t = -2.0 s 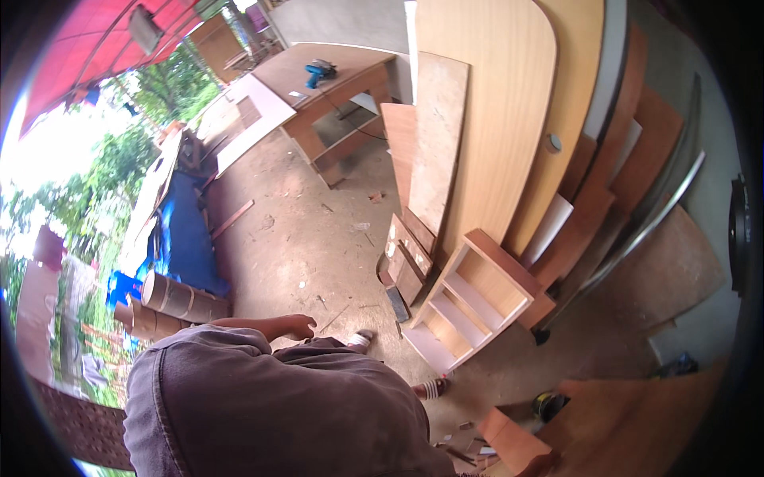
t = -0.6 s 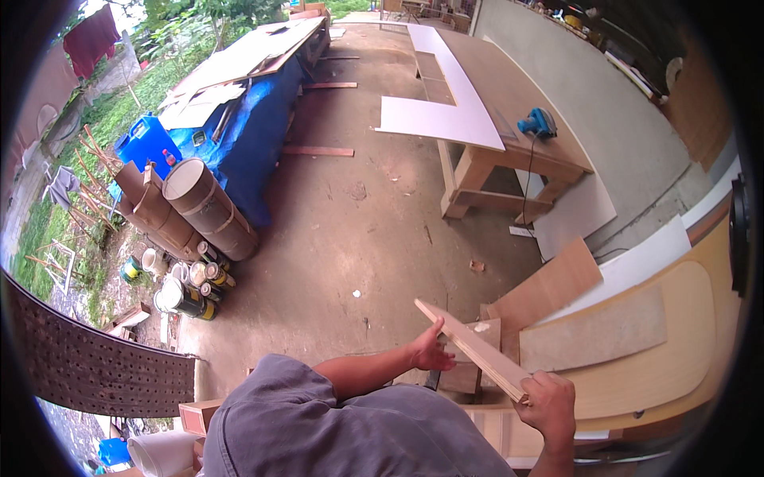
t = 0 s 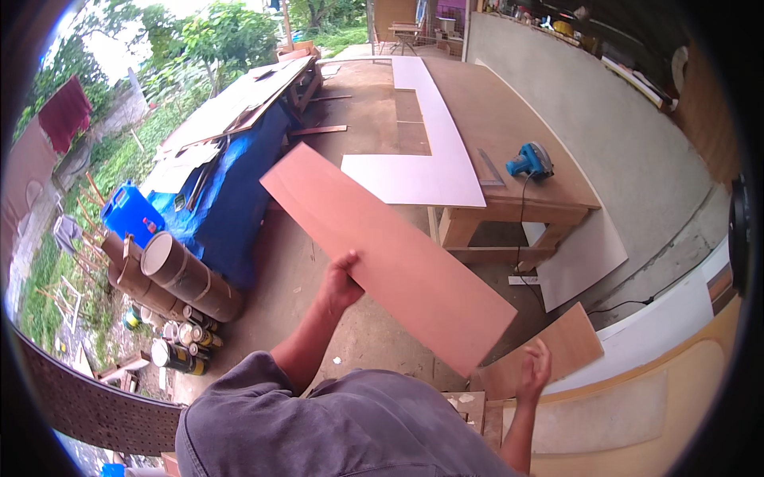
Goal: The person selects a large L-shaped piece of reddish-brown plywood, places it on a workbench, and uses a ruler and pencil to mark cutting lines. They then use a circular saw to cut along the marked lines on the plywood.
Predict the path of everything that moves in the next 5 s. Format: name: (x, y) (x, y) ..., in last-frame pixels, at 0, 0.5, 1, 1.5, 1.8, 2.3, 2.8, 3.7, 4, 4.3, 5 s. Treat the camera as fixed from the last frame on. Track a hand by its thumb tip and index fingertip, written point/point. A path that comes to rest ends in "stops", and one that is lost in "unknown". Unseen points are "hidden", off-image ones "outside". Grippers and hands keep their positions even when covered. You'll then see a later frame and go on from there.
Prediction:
reddish-brown rectangular plywood board: (388, 260) (406, 193) (415, 184) (414, 186) (413, 186) (415, 186) (415, 185) (415, 185) (418, 182) (410, 191) (411, 189)
yellow pencil: hidden hidden hidden (440, 237) (435, 239) (437, 239) (439, 240) (440, 239) (440, 239) (446, 248) (460, 175)
left hand: (354, 254)/(370, 245) (381, 175)/(392, 177) (404, 163)/(393, 167) (414, 187)/(400, 170) stops
right hand: (528, 355)/(537, 338) (457, 279)/(455, 275) (442, 241)/(441, 244) (436, 236)/(435, 232) (432, 238)/(432, 234) (439, 238)/(438, 239) (435, 237)/(432, 239) (436, 237)/(433, 236) (436, 238)/(433, 237) (444, 249)/(442, 248) (469, 168)/(461, 170)

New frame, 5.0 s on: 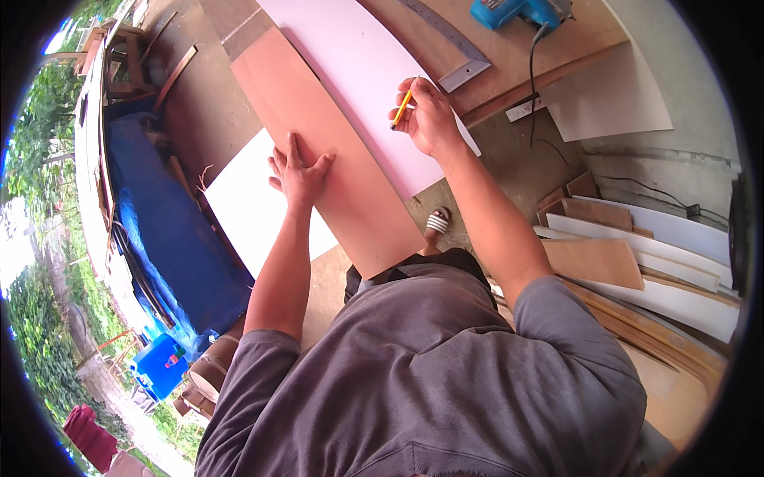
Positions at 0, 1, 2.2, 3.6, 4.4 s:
yellow pencil: (402, 106) (327, 85) hidden (417, 223) (412, 221)
left hand: (333, 157)/(289, 137) (337, 160)/(293, 139) (359, 242)/(354, 245) (308, 199)/(287, 151) (312, 200)/(286, 153)
right hand: (412, 80)/(398, 90) (333, 88)/(335, 89) (487, 274)/(486, 269) (407, 235)/(412, 202) (409, 232)/(406, 199)

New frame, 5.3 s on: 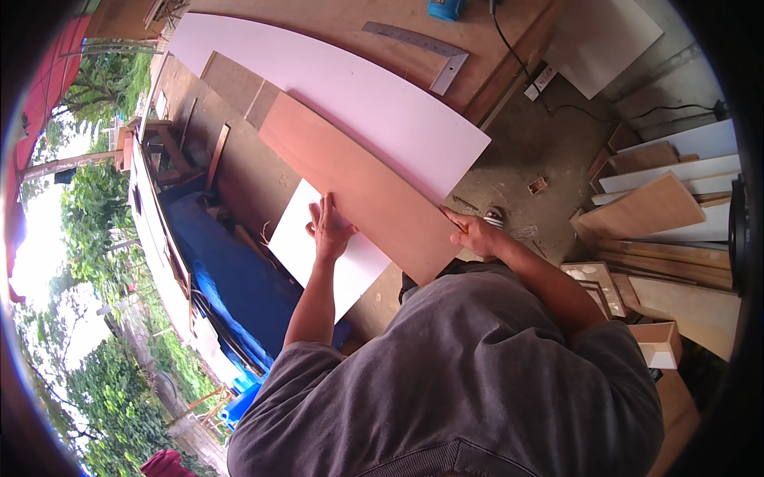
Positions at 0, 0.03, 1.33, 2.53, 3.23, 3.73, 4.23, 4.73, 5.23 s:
reddish-brown rectangular plywood board: (361, 185) (360, 185) (359, 181) (359, 178) (358, 182) (363, 184) (360, 186) (406, 223) (529, 343)
yellow pencil: (457, 224) (457, 224) (460, 220) (368, 115) (379, 146) (508, 235) (470, 223) hidden hidden
left hand: (364, 230)/(329, 196) (364, 230)/(329, 195) (352, 211)/(329, 190) (362, 202)/(346, 158) (362, 202)/(346, 158) (358, 199)/(342, 156) (360, 194)/(342, 154) (423, 246)/(410, 233) (525, 329)/(539, 327)
right hand: (452, 237)/(443, 209) (452, 237)/(443, 209) (454, 232)/(442, 202) (375, 117)/(375, 112) (384, 143)/(387, 144) (518, 235)/(512, 229) (459, 229)/(466, 235) (536, 261)/(525, 252) (570, 420)/(577, 395)

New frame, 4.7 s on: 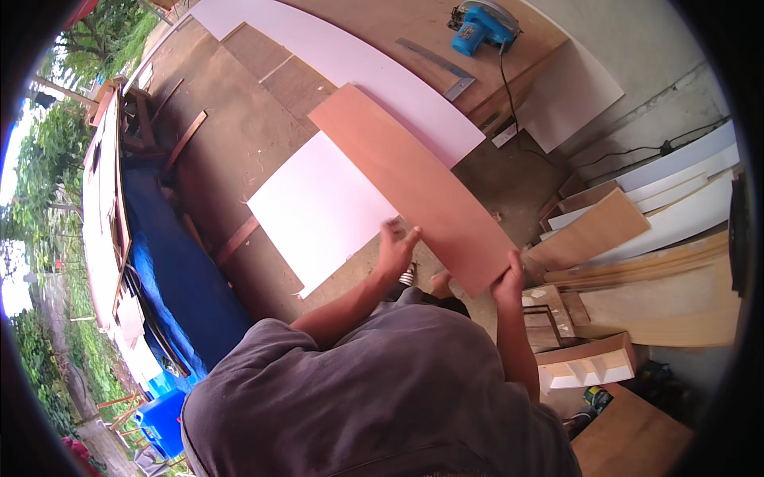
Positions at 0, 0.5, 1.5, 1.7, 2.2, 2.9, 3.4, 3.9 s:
reddish-brown rectangular plywood board: (414, 187) (517, 286) (497, 466) (508, 465) (550, 437) (546, 449) (540, 452) (551, 452)
yellow pencil: hidden hidden outside outside (572, 459) (571, 463) (566, 472) hidden
left hand: (414, 225)/(398, 218) (510, 309)/(520, 310) (519, 361)/(511, 352) (524, 336)/(516, 325) (512, 368)/(503, 362) (532, 414)/(523, 409) (528, 421)/(518, 416) (498, 425)/(488, 420)
right hand: (513, 249)/(502, 243) (557, 409)/(557, 386) outside outside (567, 456)/(568, 459) (566, 463)/(569, 464) (564, 472)/(562, 474) (565, 423)/(562, 423)

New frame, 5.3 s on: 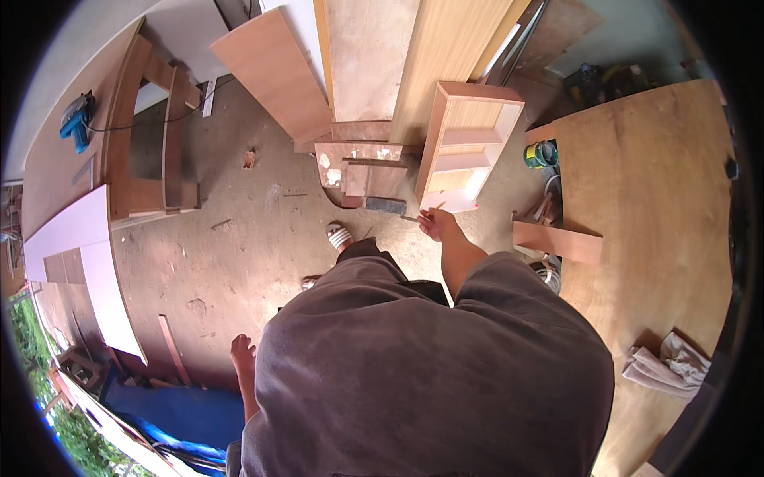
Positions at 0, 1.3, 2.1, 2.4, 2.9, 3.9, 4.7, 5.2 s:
large white L-shaped plywood sheet: (84, 241) (84, 241) (76, 249) (79, 248) (84, 258) (101, 245) (110, 240) (120, 237)
left hand: (248, 340)/(245, 337) (251, 320)/(260, 326) (149, 346)/(161, 358) (136, 338)/(154, 342) (145, 346)/(164, 353) (183, 351)/(203, 356) (185, 347)/(199, 355) (191, 356)/(208, 363)
right hand: (429, 209)/(426, 210) (342, 186)/(347, 189) (130, 185)/(138, 189) (129, 182)/(134, 185) (145, 183)/(149, 185) (179, 175)/(181, 174) (164, 144)/(174, 139) (83, 128)/(80, 118)

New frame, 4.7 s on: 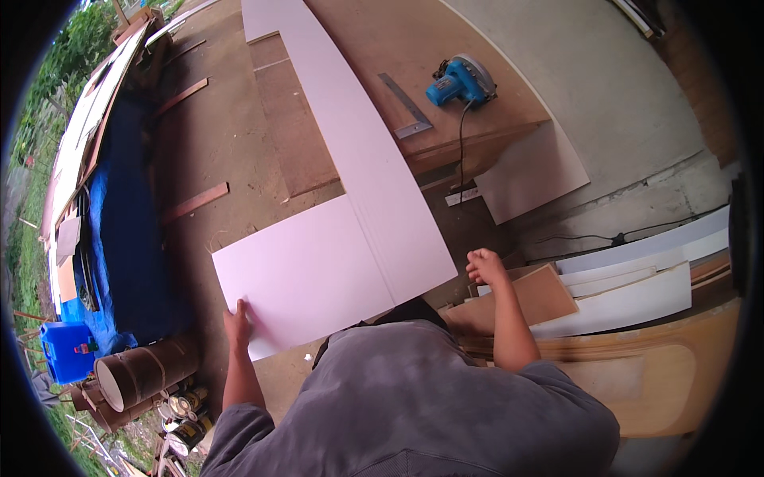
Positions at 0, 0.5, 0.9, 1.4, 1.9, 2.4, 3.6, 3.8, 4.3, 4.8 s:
large white L-shaped plywood sheet: (356, 200) (350, 211) (363, 198) (363, 201) (379, 240) (350, 183) (351, 185) (352, 185) (353, 177) (362, 186)
left hand: (240, 300)/(233, 309) (233, 310)/(231, 325) (247, 308)/(241, 320) (253, 307)/(246, 321) (261, 346)/(256, 353) (230, 277)/(228, 295) (237, 297)/(226, 308) (241, 297)/(230, 308) (239, 292)/(228, 305) (251, 304)/(234, 310)
right hand: (467, 253)/(469, 258) (460, 98)/(470, 88) (423, 230)/(433, 228) (429, 230)/(441, 240) (447, 269)/(459, 285) (411, 205)/(422, 215) (443, 260)/(437, 265) (454, 270)/(447, 274) (438, 222)/(442, 226) (446, 234)/(448, 238)

